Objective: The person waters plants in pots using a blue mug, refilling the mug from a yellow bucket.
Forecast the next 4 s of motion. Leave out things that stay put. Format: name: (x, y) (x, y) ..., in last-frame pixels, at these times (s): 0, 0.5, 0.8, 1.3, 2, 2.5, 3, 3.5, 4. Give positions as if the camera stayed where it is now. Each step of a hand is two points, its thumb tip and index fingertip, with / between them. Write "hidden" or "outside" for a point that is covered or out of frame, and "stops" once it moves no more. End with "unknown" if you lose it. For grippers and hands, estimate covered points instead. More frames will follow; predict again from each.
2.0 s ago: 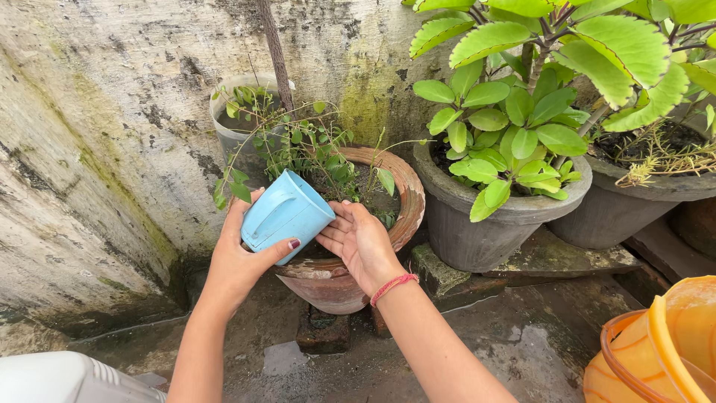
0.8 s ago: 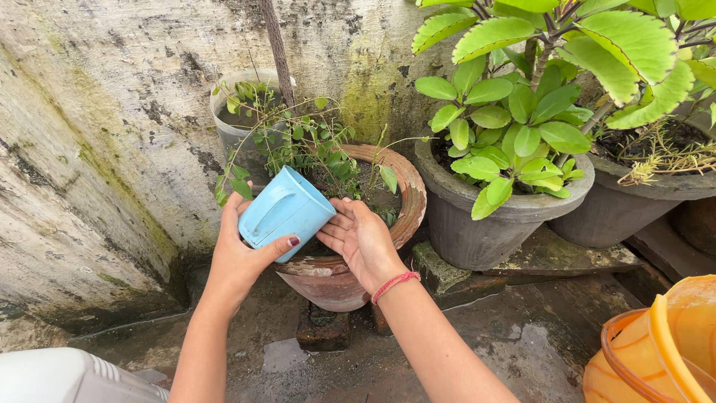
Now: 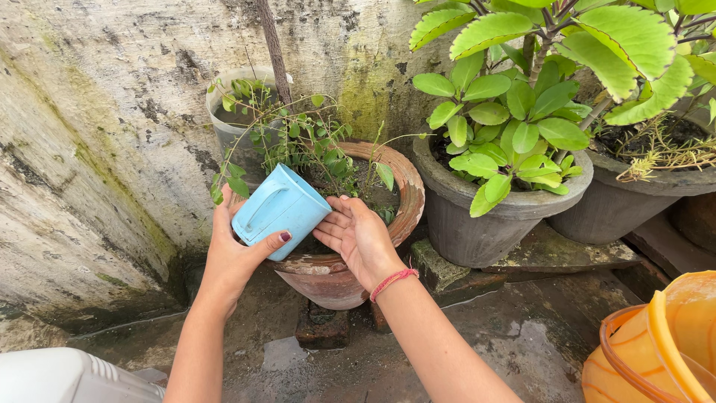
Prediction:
blue plastic mug: (280, 212) (281, 210) (280, 211) (281, 210) (281, 209) (268, 204) (259, 188) (266, 184) (270, 185)
left hand: (288, 237)/(231, 192) (289, 236)/(230, 190) (287, 236)/(228, 188) (290, 235)/(227, 184) (290, 231)/(224, 175) (276, 224)/(209, 181) (266, 199)/(191, 176) (283, 195)/(203, 173) (288, 199)/(226, 182)

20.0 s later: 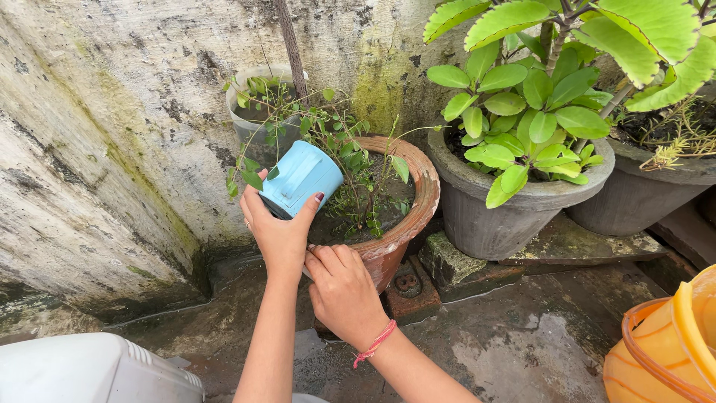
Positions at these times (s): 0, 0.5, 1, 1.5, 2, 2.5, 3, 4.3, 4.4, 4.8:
blue plastic mug: (300, 180) (300, 180) (301, 180) (302, 181) (301, 184) (295, 180) (281, 238) outside outside outside
left hand: (320, 199)/(263, 174) (320, 199)/(264, 175) (321, 200)/(265, 175) (320, 201)/(267, 174) (318, 207)/(269, 174) (310, 197)/(255, 180) (301, 253)/(242, 253) outside outside outside
right hand: (319, 282)/(304, 252) (319, 283)/(304, 253) (319, 284)/(305, 255) (318, 283)/(305, 254) (319, 282)/(306, 255) (316, 280)/(303, 256) (329, 260)/(353, 187) outside outside outside

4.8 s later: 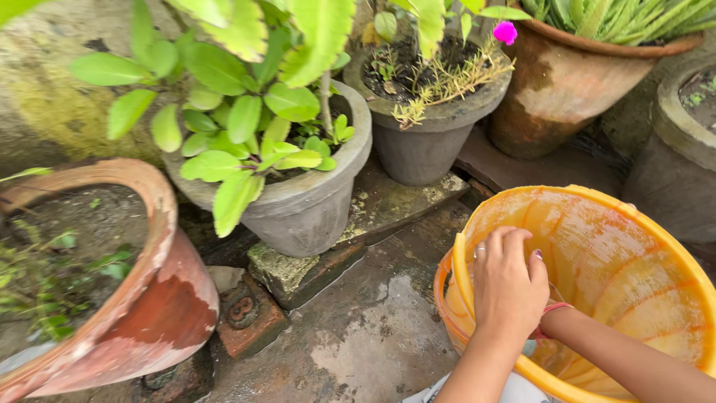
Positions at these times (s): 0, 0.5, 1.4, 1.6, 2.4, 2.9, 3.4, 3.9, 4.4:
blue plastic mug: (528, 345) (511, 221) (55, 228) (90, 218) (46, 249) (92, 227) (75, 191) (60, 209) (57, 220)
left hand: (536, 258)/(526, 239) (384, 273)/(386, 248) outside outside (11, 278)/outside outside outside outside outside
right hand: (507, 336)/(503, 322) (511, 261)/(533, 242) (80, 262)/(96, 211) (111, 237)/(118, 192) (85, 289)/(141, 265) (96, 245)/(129, 226) (80, 217)/(110, 204) (88, 240)/(108, 221) (85, 248)/(101, 227)

